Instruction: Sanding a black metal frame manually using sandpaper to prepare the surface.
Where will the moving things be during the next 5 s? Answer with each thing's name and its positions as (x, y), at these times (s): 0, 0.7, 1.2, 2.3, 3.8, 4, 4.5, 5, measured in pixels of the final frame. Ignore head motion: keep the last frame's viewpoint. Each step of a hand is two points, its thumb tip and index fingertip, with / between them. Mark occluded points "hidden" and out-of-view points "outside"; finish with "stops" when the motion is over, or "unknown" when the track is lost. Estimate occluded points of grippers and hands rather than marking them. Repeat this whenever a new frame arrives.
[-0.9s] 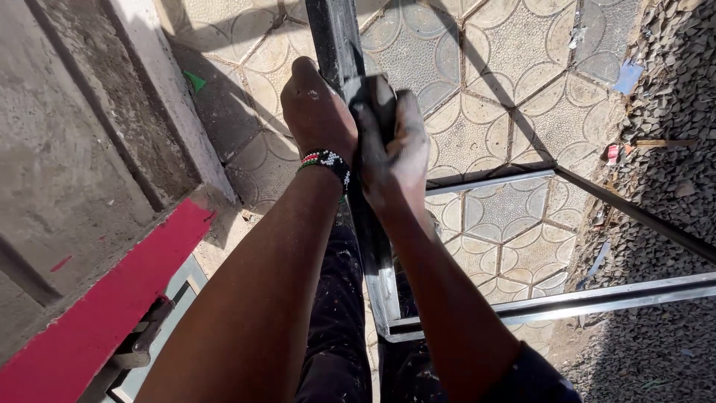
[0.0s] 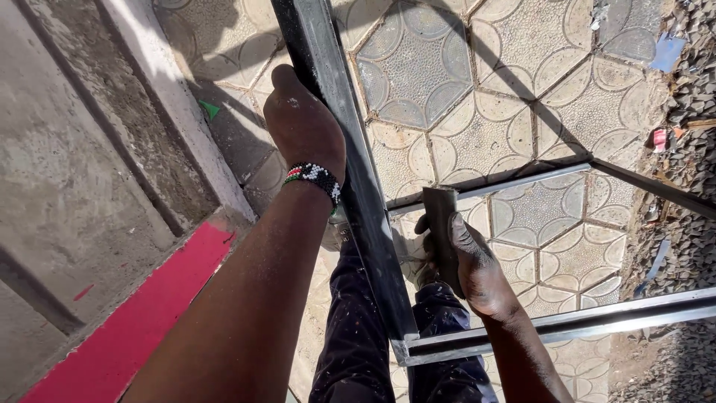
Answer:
folded dark sandpaper: (441, 233) (420, 299) (372, 285) (481, 313) (367, 108) (411, 274) (373, 125) (356, 75)
left hand: (289, 93)/(299, 101) (272, 64)/(291, 84) (316, 98)/(328, 99) (403, 315)/(382, 287) (288, 100)/(306, 129) (292, 114)/(310, 136) (293, 109)/(305, 134) (296, 105)/(308, 131)
right hand: (457, 217)/(421, 209) (403, 316)/(425, 292) (366, 308)/(365, 275) (461, 322)/(473, 289) (354, 128)/(372, 124) (398, 270)/(415, 244) (352, 148)/(373, 147) (343, 103)/(359, 101)

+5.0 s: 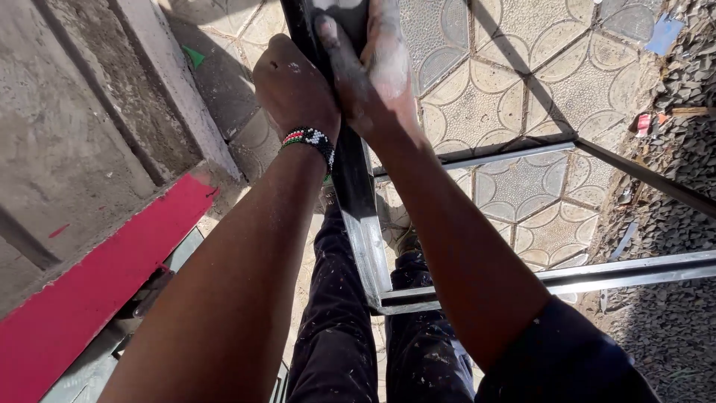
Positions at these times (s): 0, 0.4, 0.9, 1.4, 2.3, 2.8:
folded dark sandpaper: (345, 20) (389, 250) (458, 225) (411, 283) (413, 138) (385, 261)
left hand: (282, 48)/(293, 78) (276, 49)/(286, 78) (364, 217)/(331, 190) (325, 186)/(349, 194) (314, 151)/(326, 177) (322, 154)/(333, 159)
right hand: (330, 49)/(347, 49) (398, 266)/(411, 253) (469, 238)/(469, 234) (403, 293)/(403, 277) (391, 131)/(401, 122) (377, 251)/(390, 239)

